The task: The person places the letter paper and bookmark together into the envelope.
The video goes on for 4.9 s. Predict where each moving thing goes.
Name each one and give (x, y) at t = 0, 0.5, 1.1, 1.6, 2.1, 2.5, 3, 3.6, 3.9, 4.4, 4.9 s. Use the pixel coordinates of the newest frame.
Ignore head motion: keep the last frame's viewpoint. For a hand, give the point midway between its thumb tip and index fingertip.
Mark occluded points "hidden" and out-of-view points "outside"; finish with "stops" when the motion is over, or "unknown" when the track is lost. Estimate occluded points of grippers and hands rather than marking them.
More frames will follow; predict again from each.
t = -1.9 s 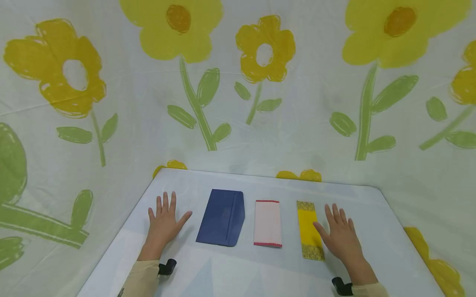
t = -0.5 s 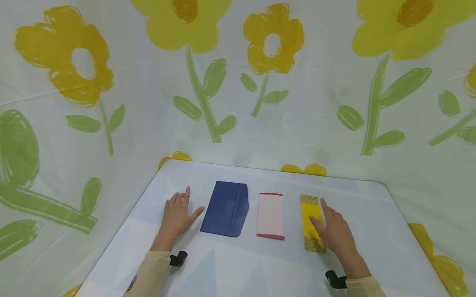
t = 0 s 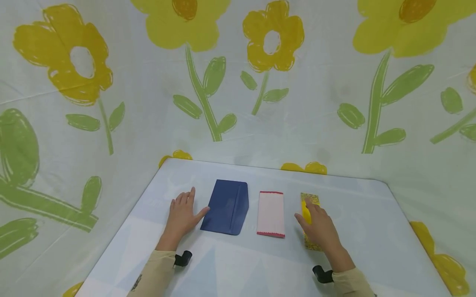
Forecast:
right hand: (300, 208) (282, 208) (263, 209) (252, 207) (247, 206) (246, 204) (242, 205) (243, 202) (245, 201) stops

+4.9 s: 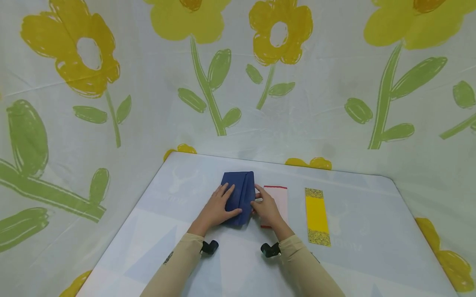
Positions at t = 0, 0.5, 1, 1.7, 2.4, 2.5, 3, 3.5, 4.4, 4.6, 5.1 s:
right hand: (251, 194) (251, 195) (251, 195) (251, 195) (252, 196) (252, 196) (260, 193) (270, 193) (279, 192) (281, 193) (284, 198)

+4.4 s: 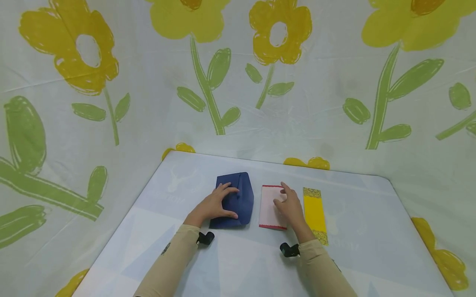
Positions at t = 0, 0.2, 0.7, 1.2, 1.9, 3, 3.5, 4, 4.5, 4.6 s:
red-edged folded letter paper: (272, 207) (272, 207) (272, 207) (273, 207) (272, 207) (272, 207) (275, 202) (275, 198) stops
right hand: (277, 192) (279, 192) (282, 197) (283, 200) (280, 204) (279, 199) (282, 194) (283, 191) stops

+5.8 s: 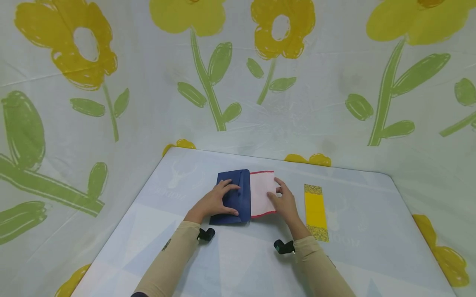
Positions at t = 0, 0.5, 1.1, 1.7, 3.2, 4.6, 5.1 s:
red-edged folded letter paper: (263, 194) (261, 192) (257, 193) (253, 194) (249, 195) stops
right hand: (270, 186) (269, 184) (265, 184) (261, 186) (258, 188) (252, 189) (249, 191)

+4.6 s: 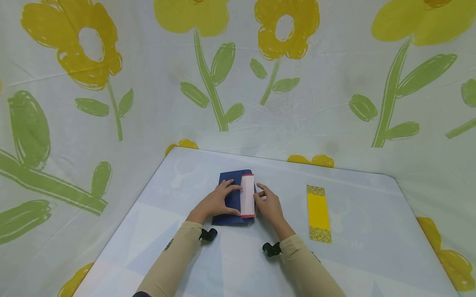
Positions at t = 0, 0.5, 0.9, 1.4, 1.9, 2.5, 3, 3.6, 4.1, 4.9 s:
right hand: (254, 190) (251, 192) (249, 192) (246, 193) (246, 192) (245, 193) (243, 193) stops

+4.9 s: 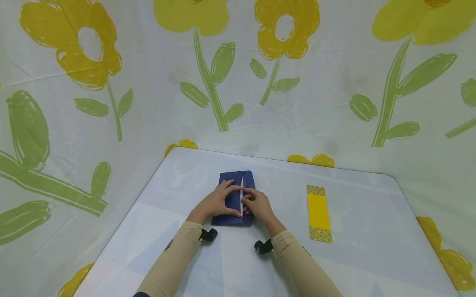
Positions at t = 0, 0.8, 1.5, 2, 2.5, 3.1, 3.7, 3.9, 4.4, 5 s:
right hand: (241, 195) (241, 196) (241, 196) (240, 195) (240, 195) (240, 195) (256, 191) (263, 190) (275, 192) (292, 194)

